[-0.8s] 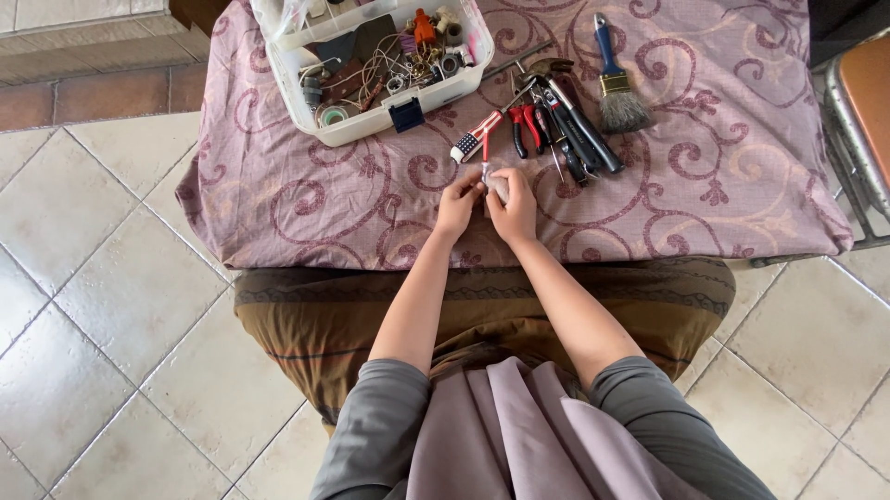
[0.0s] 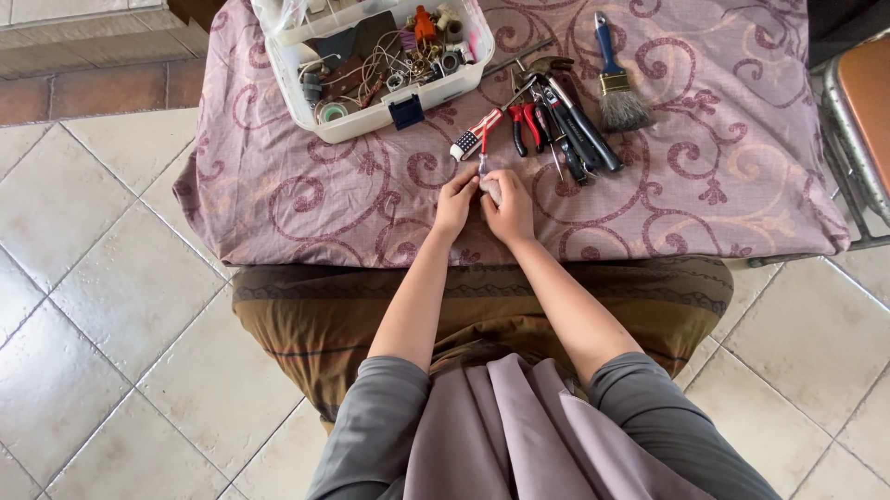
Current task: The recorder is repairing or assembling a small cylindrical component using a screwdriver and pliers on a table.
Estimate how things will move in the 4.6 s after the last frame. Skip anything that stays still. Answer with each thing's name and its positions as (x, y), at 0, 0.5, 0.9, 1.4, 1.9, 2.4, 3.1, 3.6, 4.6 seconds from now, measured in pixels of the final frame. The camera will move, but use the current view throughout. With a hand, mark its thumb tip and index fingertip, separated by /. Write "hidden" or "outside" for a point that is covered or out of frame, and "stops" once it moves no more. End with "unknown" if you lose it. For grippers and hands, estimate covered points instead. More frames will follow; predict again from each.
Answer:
small screwdriver with red shaft and clear handle: (483, 161) (475, 155) (483, 157) (490, 151) (468, 142) (483, 144) (475, 150) (476, 152) (481, 156)
small pale gray cloth: (491, 189) (485, 194) (493, 182) (503, 168) (487, 172) (498, 173) (492, 179) stops
right hand: (486, 193)/(489, 178) (483, 197)/(483, 182) (489, 181)/(495, 164) (497, 162)/(503, 151) (486, 177)/(491, 159) (491, 175)/(501, 155) (483, 188)/(493, 161) (483, 186)/(493, 163) (488, 184)/(495, 168)

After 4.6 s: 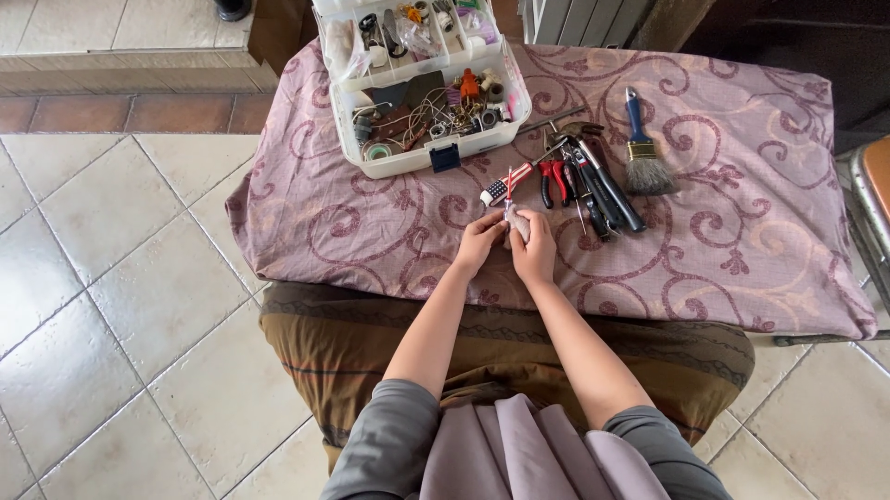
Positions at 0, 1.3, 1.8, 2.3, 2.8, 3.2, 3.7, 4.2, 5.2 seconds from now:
small screwdriver with red shaft and clear handle: (508, 203) (509, 206) (510, 201) (506, 198) (508, 199) (525, 209) (547, 209) (559, 202) (557, 202)
small pale gray cloth: (520, 226) (521, 223) (521, 223) (518, 226) (520, 227) (534, 224) (560, 222) (571, 220) (568, 216)
left hand: (503, 221)/(507, 210) (507, 222)/(510, 208) (506, 220)/(508, 206) (501, 217)/(505, 204) (502, 218)/(506, 205) (510, 231)/(515, 220) (535, 226)/(540, 218) (549, 222)/(551, 210) (544, 220)/(549, 208)
right hand: (512, 227)/(520, 213) (514, 222)/(523, 209) (514, 223)/(524, 209) (511, 228)/(520, 214) (513, 229)/(521, 213) (527, 221)/(537, 206) (553, 221)/(564, 209) (565, 218)/(577, 207) (560, 216)/(574, 205)

